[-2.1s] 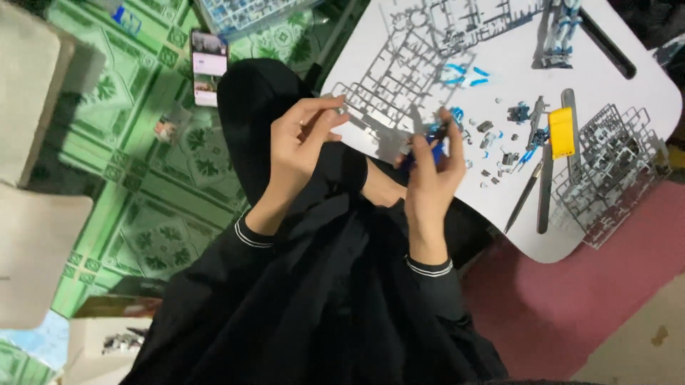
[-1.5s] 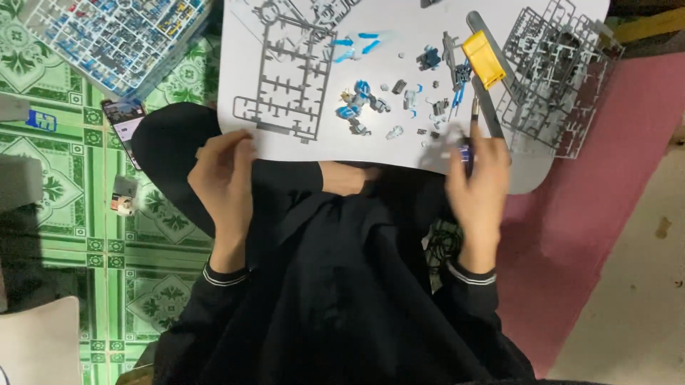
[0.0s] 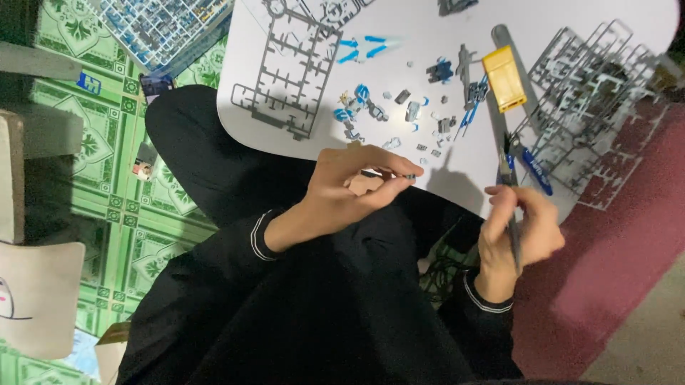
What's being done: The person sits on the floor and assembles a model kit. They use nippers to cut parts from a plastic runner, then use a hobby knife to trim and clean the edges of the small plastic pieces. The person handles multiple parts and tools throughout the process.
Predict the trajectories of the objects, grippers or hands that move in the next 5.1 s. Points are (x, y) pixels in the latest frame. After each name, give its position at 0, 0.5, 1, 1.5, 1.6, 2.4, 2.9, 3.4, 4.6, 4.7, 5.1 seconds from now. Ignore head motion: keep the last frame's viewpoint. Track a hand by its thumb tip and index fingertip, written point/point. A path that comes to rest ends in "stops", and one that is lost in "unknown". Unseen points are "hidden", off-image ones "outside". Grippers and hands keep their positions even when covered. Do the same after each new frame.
black hobby knife: (512, 222) (508, 272) (520, 268) (576, 270) (598, 273) (602, 303) (595, 304) (601, 298) (545, 251) (546, 246) (584, 234)
tiny dark grey plastic part: (411, 176) (418, 231) (430, 234) (456, 231) (472, 239) (600, 351) (592, 326) (596, 327) (543, 257) (547, 265) (613, 286)
left hand: (408, 179)/(407, 169) (409, 237)/(408, 223) (410, 240)/(411, 228) (439, 235)/(444, 228) (457, 243)/(463, 248) (525, 335)/(550, 361) (518, 294)/(539, 334) (525, 309)/(538, 346) (494, 260)/(547, 256) (496, 272)/(530, 278) (526, 284)/(551, 333)
right hand: (504, 186)/(505, 187) (499, 269)/(470, 246) (509, 272)/(477, 249) (520, 266)/(506, 247) (553, 275)/(529, 248) outside/(655, 345) outside/(653, 331) (663, 383)/(654, 313) (599, 344)/(619, 293) (578, 334)/(633, 281) (590, 281)/(658, 264)

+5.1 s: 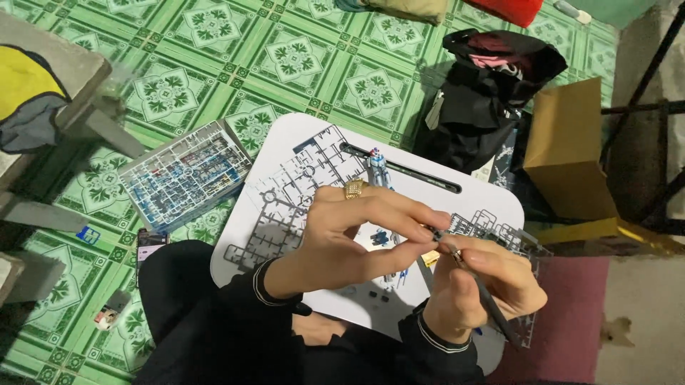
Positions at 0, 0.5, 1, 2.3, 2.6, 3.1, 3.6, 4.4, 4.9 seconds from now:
black hobby knife: (485, 297) (485, 296) (489, 297) (506, 294) (506, 297) (504, 305) (504, 302) (500, 298) (497, 297)
tiny dark grey plastic part: (438, 234) (441, 240) (445, 243) (449, 243) (451, 248) (451, 251) (451, 248) (448, 245) (447, 244)
left hand: (423, 254)/(420, 242) (428, 260)/(424, 248) (431, 261)/(427, 249) (438, 254)/(445, 236) (435, 256)/(439, 244) (429, 257)/(439, 246) (429, 257)/(436, 247) stops
right hand: (459, 273)/(475, 255) (461, 284)/(473, 261) (465, 282)/(471, 259) (484, 271)/(482, 254) (485, 283)/(485, 257) (480, 283)/(477, 262) (479, 273)/(475, 257) (484, 285)/(477, 259) (478, 281)/(471, 258)

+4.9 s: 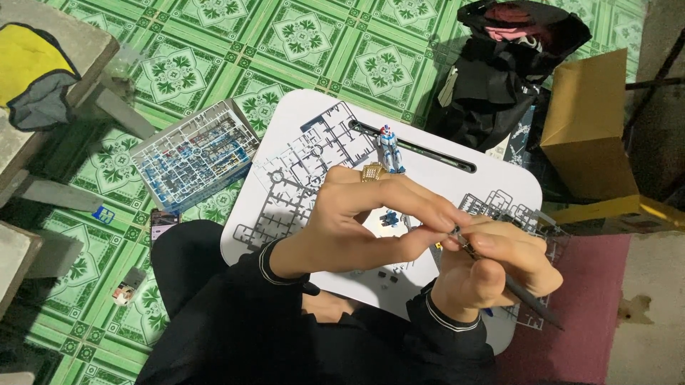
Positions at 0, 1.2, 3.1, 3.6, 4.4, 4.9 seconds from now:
black hobby knife: (510, 284) (508, 282) hidden hidden (552, 275) (531, 301)
tiny dark grey plastic part: (455, 230) (453, 238) (378, 260) hidden hidden hidden
small grey plastic part: hidden hidden (387, 263) (384, 252) (448, 224) (459, 255)
left hand: (438, 242)/(439, 229) (433, 243)/(439, 231) (378, 257)/(375, 254) (381, 255)/(385, 251) (440, 238)/(436, 222) (441, 272)/(438, 254)
right hand: (488, 268)/(482, 243) (487, 278)/(480, 249) (551, 297)/(537, 282) unknown

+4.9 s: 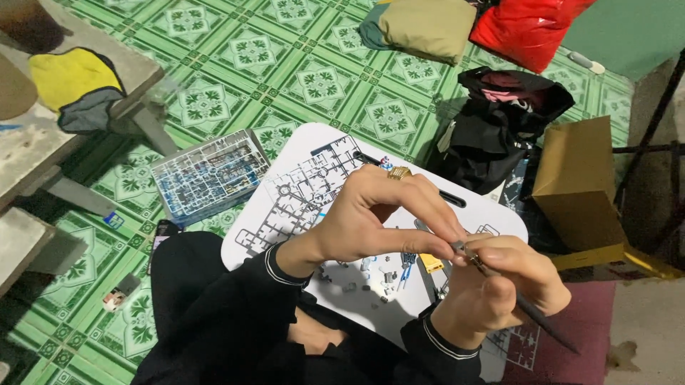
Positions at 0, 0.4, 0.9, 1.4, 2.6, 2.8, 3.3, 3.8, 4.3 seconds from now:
black hobby knife: (522, 303) (518, 305) (517, 300) (513, 297) (498, 304) (498, 304) (532, 312) (526, 310) (523, 314)
small grey plastic part: (458, 246) (466, 250) (470, 248) (468, 242) (469, 240) (470, 239) (477, 248) stops
left hand: (441, 262)/(439, 241) (449, 263)/(449, 245) (455, 263)/(453, 243) (453, 258)/(453, 238) (460, 257)/(455, 241) (462, 255)/(457, 238) (463, 259)/(469, 240) (463, 262)/(468, 241) (464, 264)/(465, 246)
right hand: (499, 279)/(495, 259) (500, 278)/(497, 262) (502, 278)/(497, 262) (488, 275)/(508, 260) (472, 273)/(494, 267) (473, 269)/(495, 264) (526, 288)/(524, 271) (506, 281)/(509, 269) (501, 280)/(509, 269)

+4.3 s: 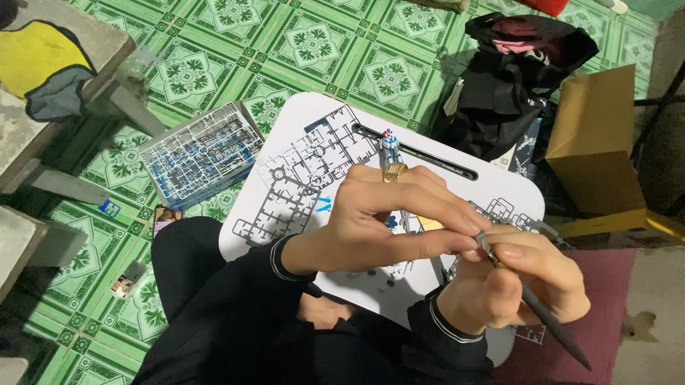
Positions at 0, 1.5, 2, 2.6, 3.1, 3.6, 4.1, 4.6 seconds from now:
black hobby knife: (533, 303) (535, 304) (537, 309) (532, 299) (530, 296) (549, 287) (535, 289) (533, 288)
left hand: (464, 253)/(463, 234) (467, 255)/(464, 234) (463, 235)/(470, 216) (459, 239)/(467, 221) (457, 239)/(464, 223) (458, 239)/(465, 223) (461, 250)/(459, 228) (459, 250)/(454, 233)
right hand: (508, 267)/(516, 254) (517, 281)/(514, 259) (504, 262)/(516, 256) (506, 269)/(512, 249) (496, 267)/(505, 247) (520, 256)/(518, 240) (508, 258)/(514, 243) (509, 255)/(510, 239)

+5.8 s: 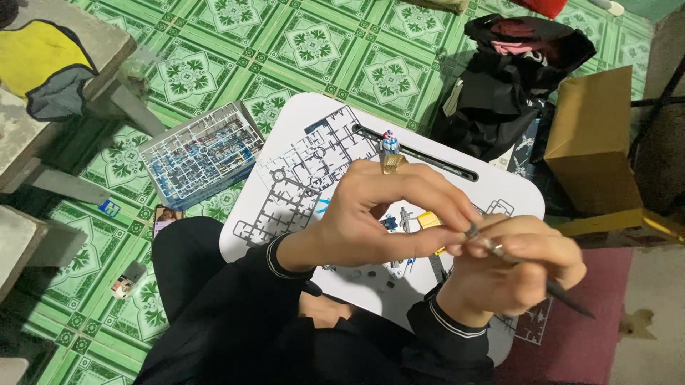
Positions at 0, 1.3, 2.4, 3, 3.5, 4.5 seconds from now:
black hobby knife: (544, 282) (528, 291) (507, 290) (498, 289) (496, 290) (531, 290)
small grey plastic part: (471, 231) (471, 230) (462, 221) (457, 222) (457, 226) (469, 229)
left hand: (453, 247)/(452, 230) (455, 245)/(456, 230) (452, 238)/(445, 216) (449, 240)/(444, 218) (446, 241)/(444, 223) (447, 239)/(454, 225)
right hand: (532, 266)/(519, 245) (522, 258)/(524, 237) (487, 268)/(503, 242) (477, 263)/(492, 242) (478, 268)/(494, 246) (521, 280)/(518, 245)

